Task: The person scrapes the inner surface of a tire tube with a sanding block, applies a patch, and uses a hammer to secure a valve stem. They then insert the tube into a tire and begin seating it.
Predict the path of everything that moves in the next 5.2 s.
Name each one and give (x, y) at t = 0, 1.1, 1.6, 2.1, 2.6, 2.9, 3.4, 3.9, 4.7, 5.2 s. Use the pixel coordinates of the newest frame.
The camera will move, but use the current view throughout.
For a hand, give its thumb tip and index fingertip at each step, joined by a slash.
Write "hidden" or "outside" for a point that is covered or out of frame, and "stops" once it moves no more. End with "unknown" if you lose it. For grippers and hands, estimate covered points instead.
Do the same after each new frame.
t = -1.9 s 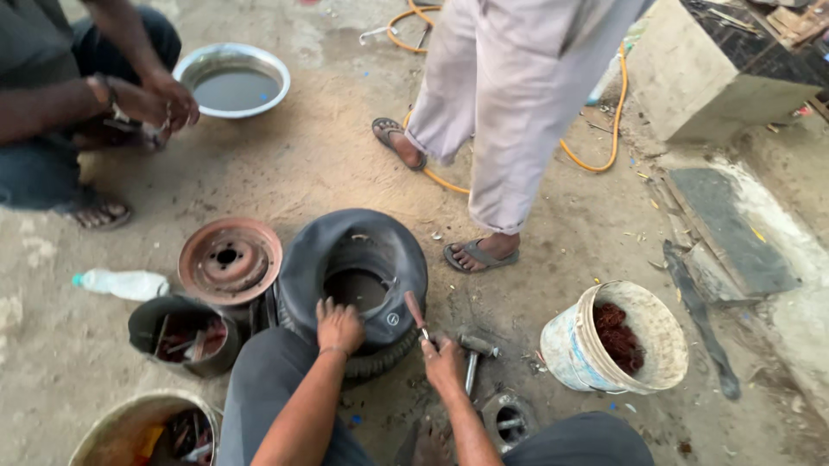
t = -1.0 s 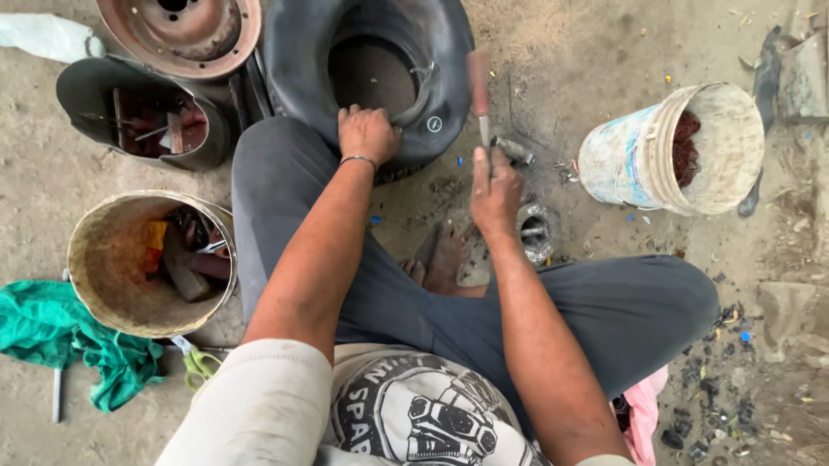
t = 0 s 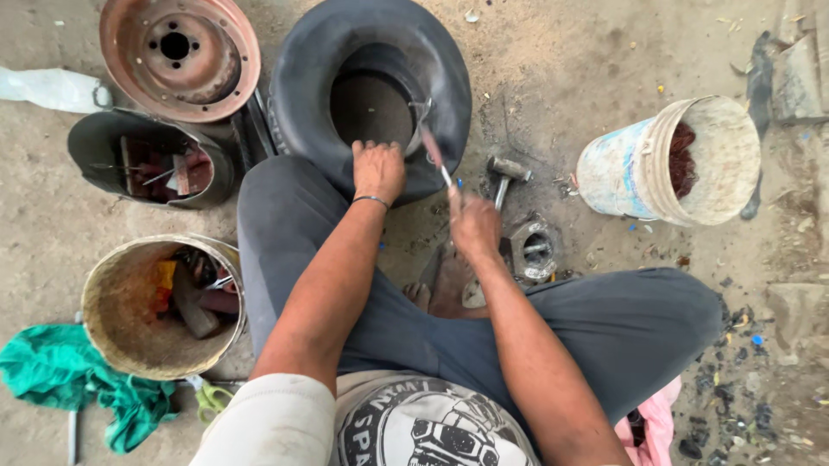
black rubber inner tube: (370, 98) (372, 97) (376, 91) (375, 90) (375, 85) (373, 86) (377, 101) (391, 132) stops
red-handled screwdriver: (439, 160) (442, 204) (442, 188) (444, 180) (431, 177) (429, 168) (455, 176) (470, 153) (445, 185) (501, 168)
left hand: (400, 150)/(400, 149) (469, 131)/(471, 84) (474, 106)/(459, 75) (472, 83)/(456, 69) (460, 74)/(448, 60) (460, 70)/(449, 57) (433, 153)/(429, 147) (422, 162)/(424, 149) (429, 162)/(413, 155) (417, 157)/(408, 154)
right hand: (449, 186)/(453, 194) (436, 217)/(448, 223) (443, 198)/(452, 207) (440, 187)/(447, 195) (433, 190)/(438, 193) (432, 178)/(438, 194) (457, 187)/(469, 200) (459, 184)/(463, 194) (445, 190)/(453, 207) (455, 183)/(458, 202)

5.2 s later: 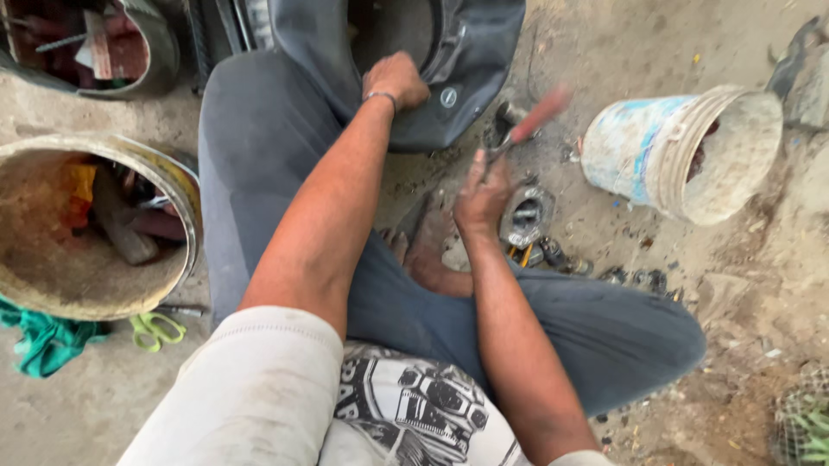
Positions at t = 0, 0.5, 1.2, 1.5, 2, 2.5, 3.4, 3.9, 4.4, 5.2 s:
red-handled screwdriver: (523, 129) (505, 105) (476, 135) (460, 131) (506, 126) (495, 109) (475, 136) (496, 130) (477, 113) (488, 111)
right hand: (467, 136)/(463, 157) (475, 140)/(474, 157) (449, 156)/(460, 173) (451, 152)/(463, 168) (462, 142)/(465, 168) (468, 136)/(470, 157) (449, 154)/(456, 174) (457, 148)/(463, 158) (458, 142)/(466, 154) (457, 151)/(457, 172)

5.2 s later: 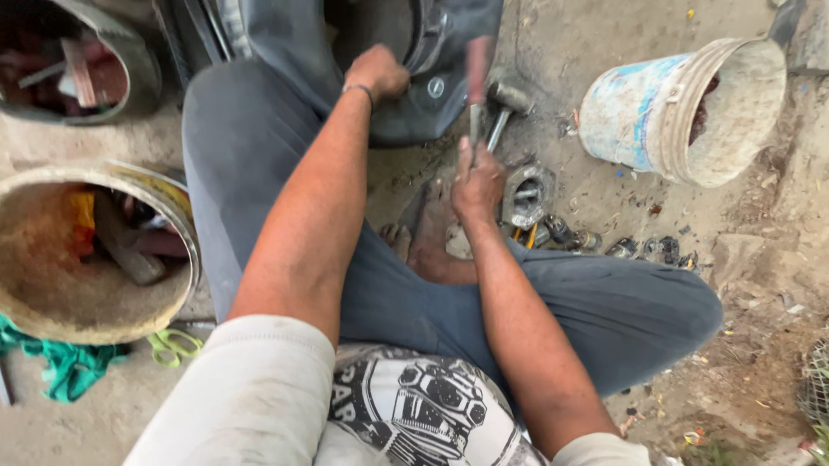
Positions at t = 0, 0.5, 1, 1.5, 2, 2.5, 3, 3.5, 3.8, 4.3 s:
black rubber inner tube: (373, 49) (386, 69) (401, 91) (401, 91) (401, 91) (403, 0) outside (556, 100) (500, 139) (516, 169)
red-handled screwdriver: (477, 93) (460, 72) hidden hidden hidden hidden hidden hidden hidden hidden
small brown valve tool: hidden hidden hidden hidden hidden hidden hidden (604, 163) (628, 163) hidden
right hand: (450, 138)/(453, 159) (451, 114)/(453, 132) (450, 124)/(481, 107) (432, 132)/(444, 129) (464, 171)/(478, 175) (465, 184)/(474, 186) (545, 108)/(546, 103) (603, 174)/(602, 158) (601, 161)/(601, 149) (533, 158)/(524, 130)

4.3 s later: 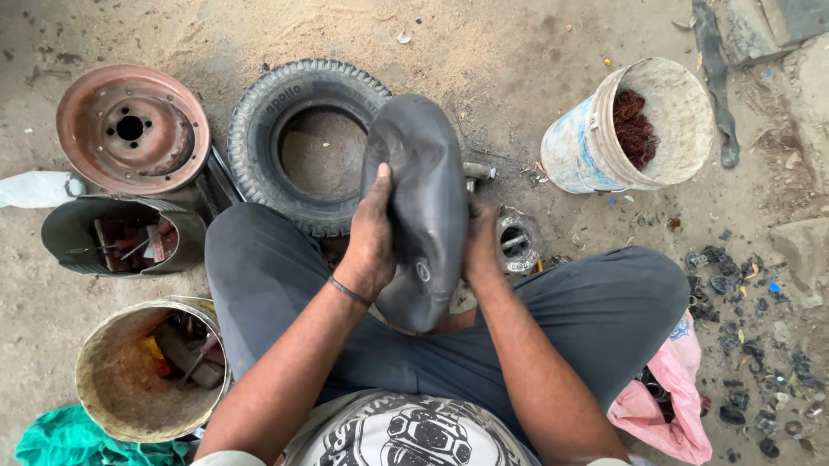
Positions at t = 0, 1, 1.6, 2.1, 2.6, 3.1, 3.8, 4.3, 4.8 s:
black rubber inner tube: (417, 214) (406, 210) (399, 204) (399, 206) (395, 204) stops
left hand: (383, 168)/(413, 169) (370, 179)/(404, 185) (358, 169)/(396, 174) (359, 170)/(397, 177) (355, 169)/(394, 176) (361, 171)/(397, 179) (357, 171)/(397, 181) stops
right hand: (448, 204)/(437, 187) (412, 221)/(409, 207) (422, 220)/(419, 205) (425, 220)/(427, 206) (418, 221)/(417, 206) (421, 220)/(417, 212) (419, 212)/(417, 207) (415, 209)/(413, 203) (417, 208)/(416, 200)

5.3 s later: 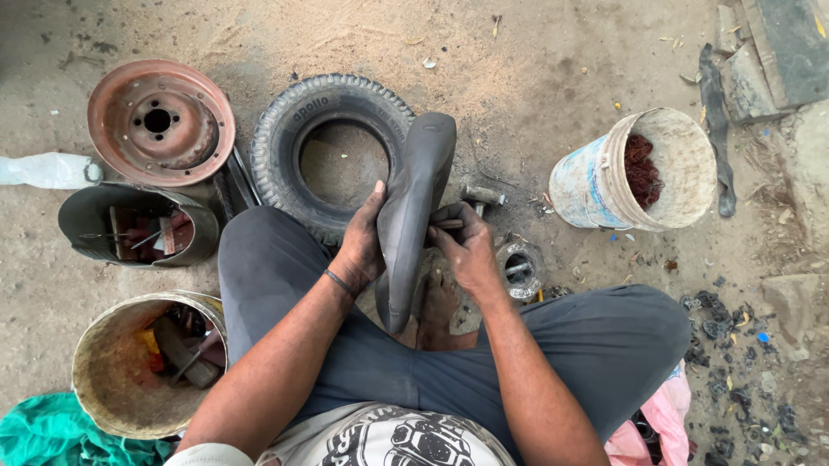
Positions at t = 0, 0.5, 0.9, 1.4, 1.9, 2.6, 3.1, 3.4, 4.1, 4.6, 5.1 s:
small brown valve tool: (448, 224) (446, 231) (447, 230) (444, 230) (441, 231) (437, 229) (435, 228) (433, 227) (428, 224) hidden hidden
right hand: (432, 228)/(433, 222) (438, 227)/(437, 223) (432, 228)/(436, 226) (430, 227)/(443, 213) (430, 232)/(434, 221) (425, 228)/(429, 224) (423, 228)/(428, 218) (420, 227)/(423, 215) (417, 226)/(422, 211) (414, 229)/(418, 230) (422, 230)/(426, 213)

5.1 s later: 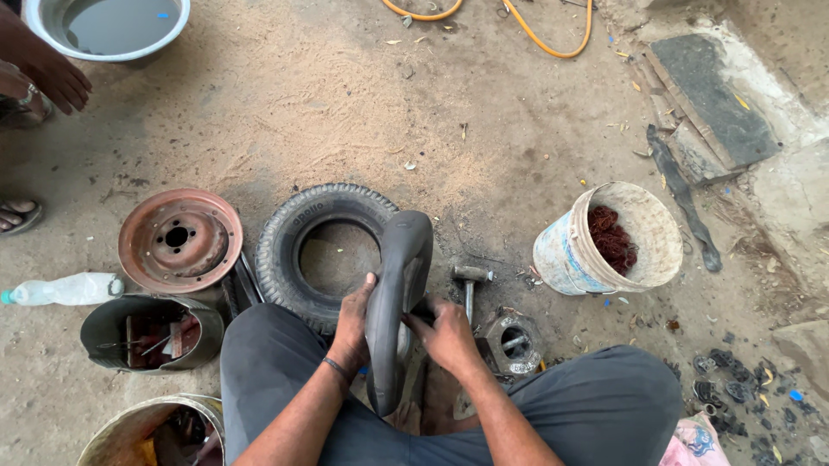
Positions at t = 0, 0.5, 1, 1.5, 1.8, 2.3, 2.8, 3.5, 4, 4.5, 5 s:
black rubber inner tube: (396, 309) (393, 303) (399, 303) (362, 229) (349, 231) (354, 233) (377, 232) (440, 279) (448, 274) (314, 298) (314, 298)
small treaded tire: (332, 256) (332, 256) (332, 256) (332, 256) (332, 256) (332, 256) (332, 256) (330, 260) (328, 268) (494, 291) (683, 227)
left hand: (368, 275)/(392, 290) (360, 270)/(384, 281) (372, 261)/(394, 269) (289, 240)/(317, 235) (302, 252)/(303, 246) (313, 257)/(311, 253) (320, 243)/(351, 247) (396, 281)/(367, 292) (308, 230)/(345, 249) (505, 297)/(509, 298) (610, 321)/(549, 122)
right hand: (411, 317)/(413, 300) (456, 309)/(471, 303) (443, 300)/(453, 297) (448, 294)/(457, 289) (439, 295)/(448, 293) (434, 303)/(443, 300) (441, 288)/(454, 266) (465, 302)/(470, 300) (422, 288)/(429, 285) (589, 265)/(547, 222) (639, 262)/(607, 182)

